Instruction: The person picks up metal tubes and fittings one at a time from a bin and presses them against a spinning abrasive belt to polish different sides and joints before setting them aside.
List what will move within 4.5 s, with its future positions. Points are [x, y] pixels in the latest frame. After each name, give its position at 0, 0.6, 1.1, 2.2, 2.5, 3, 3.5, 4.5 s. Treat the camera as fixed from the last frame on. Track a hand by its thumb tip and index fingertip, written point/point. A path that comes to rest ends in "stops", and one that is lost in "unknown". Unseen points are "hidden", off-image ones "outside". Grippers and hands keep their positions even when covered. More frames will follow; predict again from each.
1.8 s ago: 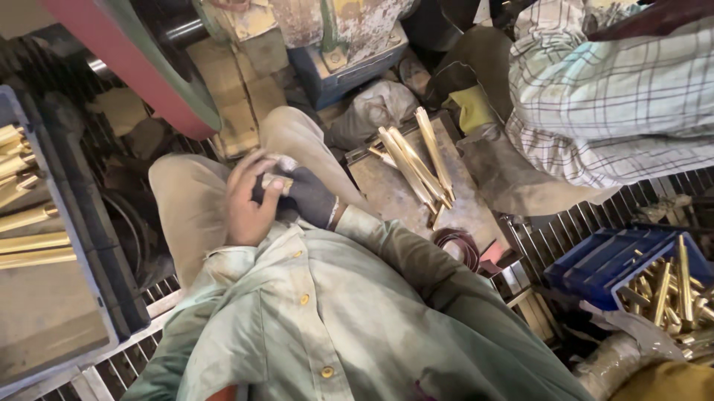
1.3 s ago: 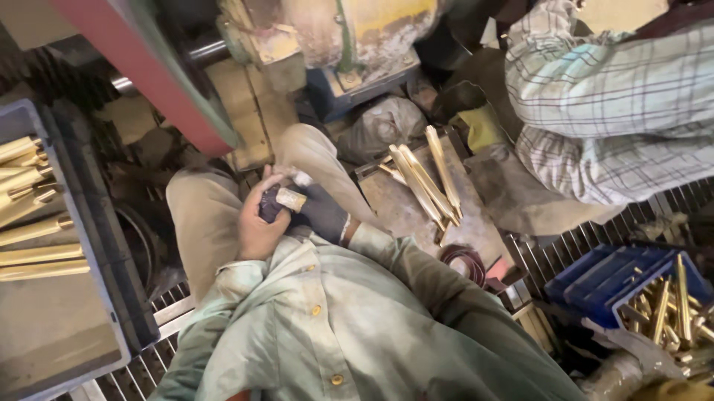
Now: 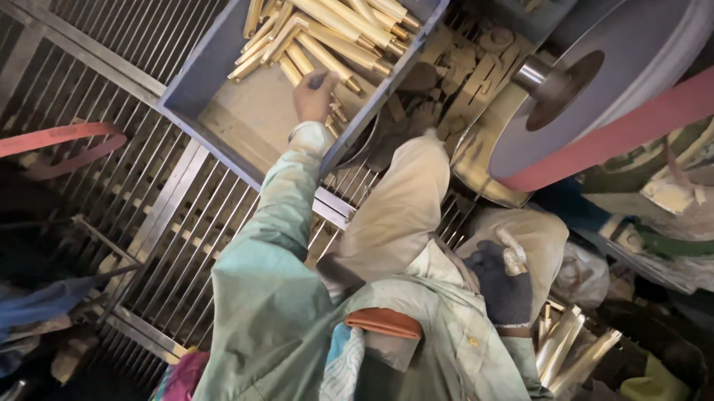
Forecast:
L-shaped brass tube: [324, 59] [327, 49] [414, 113] [585, 316] [590, 339] [550, 292] [548, 275] [555, 285]
left hand: [334, 74]/[329, 73] [353, 63]/[355, 67] [439, 190]/[437, 167] [512, 287]/[532, 280] [511, 317]/[534, 307] [479, 256]/[478, 250] [422, 206]/[429, 191] [432, 220]/[448, 212]
right hand: [510, 256]/[501, 234] [503, 248]/[494, 227] [502, 257]/[501, 240] [607, 340]/[632, 317] [513, 319]/[535, 291] [515, 315]/[526, 297] [528, 307]/[520, 289] [514, 338]/[526, 291]

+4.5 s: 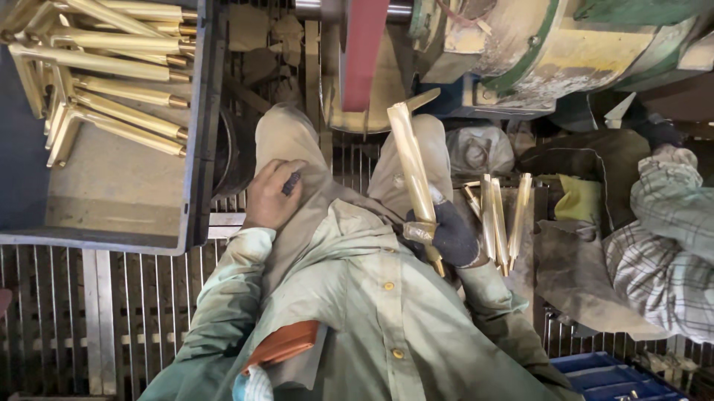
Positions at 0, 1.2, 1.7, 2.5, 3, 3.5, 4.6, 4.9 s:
L-shaped brass tube: [413, 167] [380, 182] [380, 180] [378, 172] [366, 150] [358, 143] [359, 150] [359, 149]
left hand: [296, 178]/[302, 162] [345, 147]/[353, 130] [343, 150]/[351, 130] [341, 128]/[350, 127] [340, 121]/[351, 124] [336, 125]/[350, 123] [335, 129]/[347, 119] [335, 123]/[346, 118]
right hand: [407, 231]/[400, 187] [400, 232]/[403, 240] [405, 227]/[399, 226] [408, 218]/[400, 219] [390, 160]/[363, 169] [373, 142]/[365, 161] [367, 161]/[368, 187] [365, 157]/[367, 179]

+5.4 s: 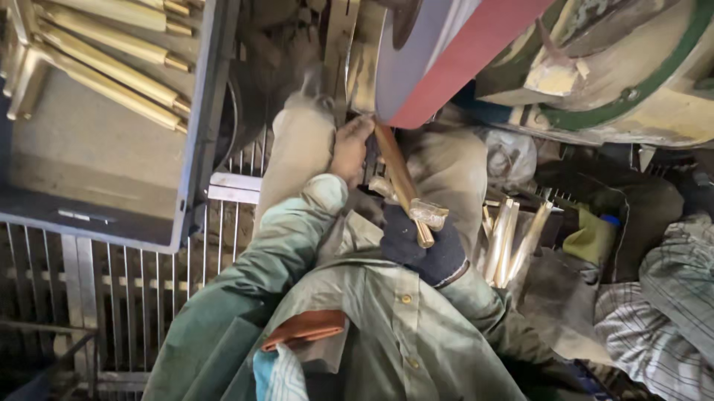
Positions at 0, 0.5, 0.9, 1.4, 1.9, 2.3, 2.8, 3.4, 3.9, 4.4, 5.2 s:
left hand: [368, 124]/[381, 119] [369, 118]/[378, 119] [370, 126]/[381, 119] [387, 130]/[382, 117] [382, 132]/[380, 121] [380, 132]/[377, 121] [383, 138]/[380, 125] [380, 136]/[376, 125] [378, 128]/[375, 117] [380, 129]/[368, 118] [380, 130]/[363, 109]
right hand: [420, 207]/[395, 215] [407, 189]/[379, 185] [408, 221]/[393, 218] [414, 185]/[409, 203] [411, 187]/[404, 208] [417, 179]/[408, 194] [425, 202]/[415, 234] [411, 209]/[392, 209] [411, 175]/[414, 197] [418, 189]/[408, 210] [413, 190]/[404, 210]

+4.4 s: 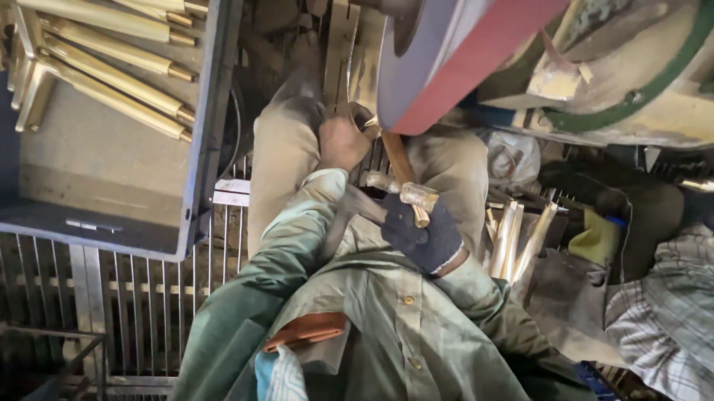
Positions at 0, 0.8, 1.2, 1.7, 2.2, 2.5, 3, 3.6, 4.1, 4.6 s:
L-shaped brass tube: [399, 159] [398, 163] [395, 165] [396, 164] [401, 179] [419, 200] [432, 202] [462, 179] [431, 192] [456, 193]
left hand: [378, 128]/[365, 118] [377, 130]/[360, 109] [378, 133]/[363, 109] [378, 129]/[363, 107] [384, 142]/[362, 125] [378, 153]/[374, 136] [379, 172]/[374, 154] [389, 197]/[378, 179] [418, 217]/[417, 196] [312, 153]/[293, 148]
right hand: [417, 189]/[407, 210] [412, 190]/[404, 210] [412, 200]/[401, 215] [410, 184]/[393, 196] [410, 224]/[409, 256] [439, 270]/[442, 265] [472, 253]/[478, 225] [486, 228]/[474, 191] [396, 227]/[397, 202] [446, 261]/[437, 249]

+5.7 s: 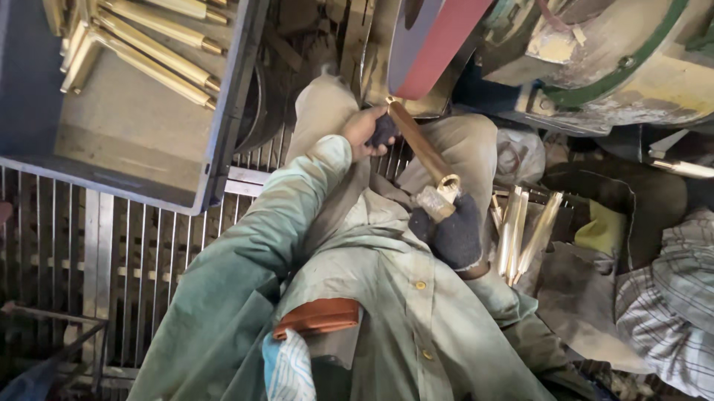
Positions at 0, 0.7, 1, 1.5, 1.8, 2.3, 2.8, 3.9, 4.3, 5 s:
L-shaped brass tube: [425, 150] [415, 142] [407, 138] [408, 141] [411, 151] [410, 159] [403, 142] [406, 149] stops
right hand: [427, 197]/[422, 200] [393, 185]/[392, 187] [383, 169]/[383, 166] [400, 165]/[393, 174] [401, 192]/[396, 205] [423, 204]/[436, 178] [407, 149]/[423, 127] [399, 160]/[423, 147] [407, 182]/[435, 180] [394, 161]/[412, 165]

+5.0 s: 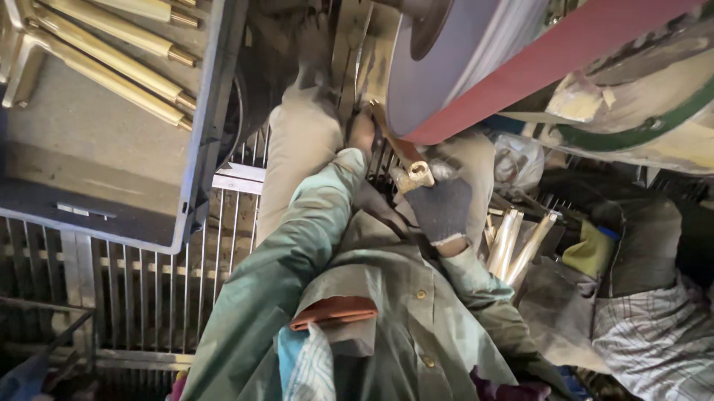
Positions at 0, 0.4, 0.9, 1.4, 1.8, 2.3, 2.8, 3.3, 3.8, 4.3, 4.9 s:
L-shaped brass tube: [406, 151] [413, 156] [404, 154] [415, 156] [410, 161] [417, 161] [417, 161] [408, 165] stops
left hand: [371, 100]/[384, 107] [373, 95]/[388, 111] [369, 105]/[382, 115] [376, 99]/[389, 113] [374, 110]/[386, 126] [380, 101]/[391, 115] [386, 104]/[395, 111] [389, 105]/[400, 116] [379, 111]/[389, 119] [381, 110]/[391, 119] [385, 112]/[395, 120]
right hand: [395, 177]/[414, 180] [408, 204]/[425, 205] [395, 182]/[403, 193] [411, 204]/[420, 208] [405, 200]/[404, 205] [413, 213]/[414, 221] [411, 207]/[385, 203] [390, 203]/[360, 184] [397, 177]/[368, 165] [385, 190]/[362, 184] [374, 213]/[367, 190]

